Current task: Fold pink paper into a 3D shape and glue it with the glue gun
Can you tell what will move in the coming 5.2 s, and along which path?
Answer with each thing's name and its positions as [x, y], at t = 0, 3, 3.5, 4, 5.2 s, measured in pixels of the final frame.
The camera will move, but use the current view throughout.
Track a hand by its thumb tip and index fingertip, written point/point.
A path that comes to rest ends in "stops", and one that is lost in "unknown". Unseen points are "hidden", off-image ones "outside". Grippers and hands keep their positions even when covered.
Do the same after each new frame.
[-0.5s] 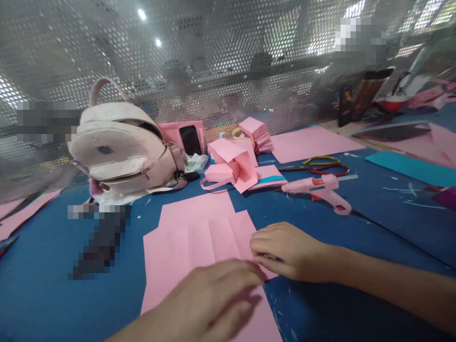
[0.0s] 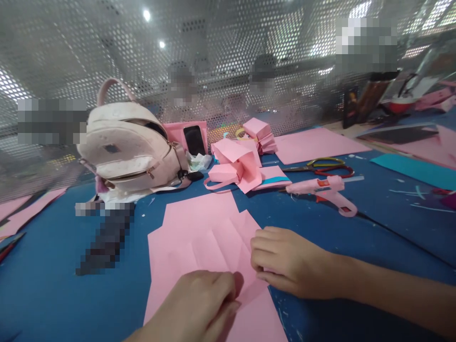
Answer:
creased pink paper sheet: [214, 261] [212, 273] [213, 270] [213, 275] [197, 271]
right hand: [257, 270]/[263, 276] outside/[220, 330] [300, 314]/[272, 261] [280, 285]/[266, 282] [244, 287]/[244, 291]

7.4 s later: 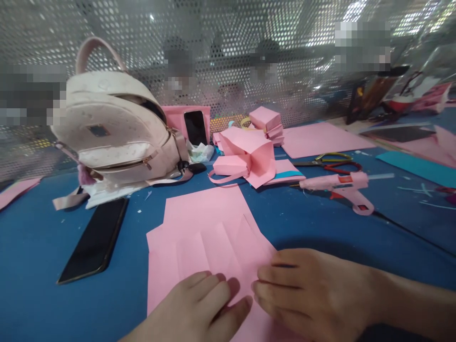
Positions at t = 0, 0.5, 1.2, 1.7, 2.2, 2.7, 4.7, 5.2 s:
left hand: [232, 310]/[250, 298] [236, 305]/[249, 297] [237, 300]/[252, 296] [236, 304]/[250, 295] [238, 308]/[249, 294] [233, 305]/[250, 294] [237, 307]/[252, 297] [240, 310]/[251, 295]
right hand: [273, 314]/[262, 312] [275, 315]/[252, 298] [286, 329]/[259, 309] [268, 291]/[264, 300] [254, 282]/[269, 289] [255, 281]/[266, 293] unknown

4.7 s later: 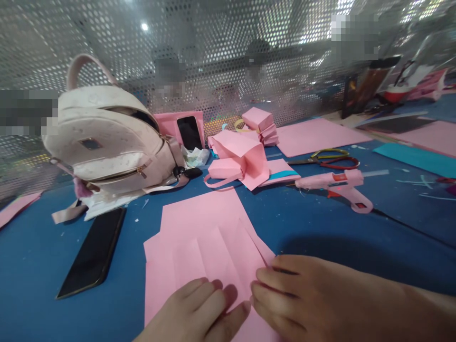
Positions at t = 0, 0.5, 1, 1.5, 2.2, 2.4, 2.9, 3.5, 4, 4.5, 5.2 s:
creased pink paper sheet: [214, 269] [210, 271] [208, 270] [206, 271] [206, 271] [207, 272] [207, 272] [207, 273] [205, 272] [204, 270] [207, 267]
left hand: [232, 316]/[248, 304] [233, 319]/[246, 303] [234, 314]/[247, 301] [230, 316]/[248, 308] [234, 320]/[251, 310] [236, 320]/[252, 311] [235, 318]/[251, 310] [232, 317]/[246, 306] [232, 321]/[246, 309] [234, 308]/[250, 304] [240, 309]/[252, 303]

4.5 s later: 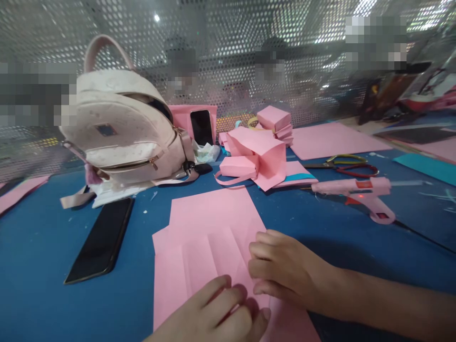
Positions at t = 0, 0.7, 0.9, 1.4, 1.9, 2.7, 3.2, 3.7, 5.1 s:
creased pink paper sheet: [218, 269] [220, 266] [218, 265] [225, 266] [224, 265] [226, 272] [225, 269] [227, 270] [249, 299]
left hand: [253, 313]/[266, 309] [258, 314]/[268, 308] [256, 320]/[267, 310] [249, 303]/[273, 298] [252, 302]/[272, 293] [248, 321]/[266, 303] [244, 317]/[258, 295] [248, 324]/[262, 300] [227, 337]/[229, 320]
right hand: [250, 282]/[260, 283] [247, 288]/[258, 266] [248, 282]/[258, 260] [294, 317]/[272, 304] [285, 272]/[280, 274] [288, 299]/[269, 289] [288, 336]/[273, 322] [283, 281]/[313, 287] [291, 223]/[277, 234]

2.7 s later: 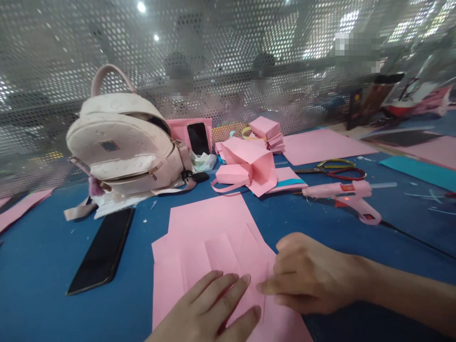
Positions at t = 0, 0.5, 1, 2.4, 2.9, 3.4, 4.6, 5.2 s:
creased pink paper sheet: [221, 276] [221, 274] [222, 274] [239, 298] [262, 312] [287, 322] [282, 310] [280, 317]
left hand: [242, 322]/[259, 304] [238, 318]/[252, 297] [241, 325]/[256, 302] [218, 332]/[222, 320] [197, 288]/[219, 334] [241, 339]/[251, 322] [240, 311]/[255, 299] [240, 319]/[256, 300]
right hand: [277, 297]/[262, 290] [279, 335]/[267, 323] [273, 281]/[303, 287] [278, 225]/[268, 237] [261, 253]/[282, 256] [255, 257]/[260, 261] [258, 279]/[261, 279] [263, 276]/[264, 279]

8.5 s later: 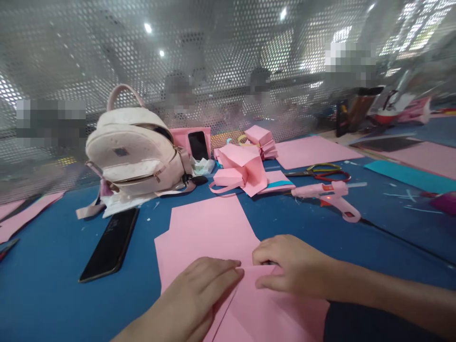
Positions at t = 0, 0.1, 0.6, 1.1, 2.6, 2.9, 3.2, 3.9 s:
creased pink paper sheet: [267, 312] [260, 305] [238, 274] [236, 276] [245, 291] [249, 287] [250, 284] [250, 283]
left hand: [217, 298]/[245, 274] [212, 282]/[235, 258] [213, 261]/[221, 260] [214, 268]/[218, 268] [200, 286]/[231, 270] [218, 287]/[234, 267] [224, 285]/[238, 261] [228, 282]/[241, 265]
right hand: [256, 284]/[272, 274] [253, 275]/[271, 269] [257, 224]/[270, 232] [252, 235]/[266, 240] [252, 268]/[242, 241] [249, 252]/[247, 256] [246, 255]/[244, 262] [249, 255]/[246, 264]

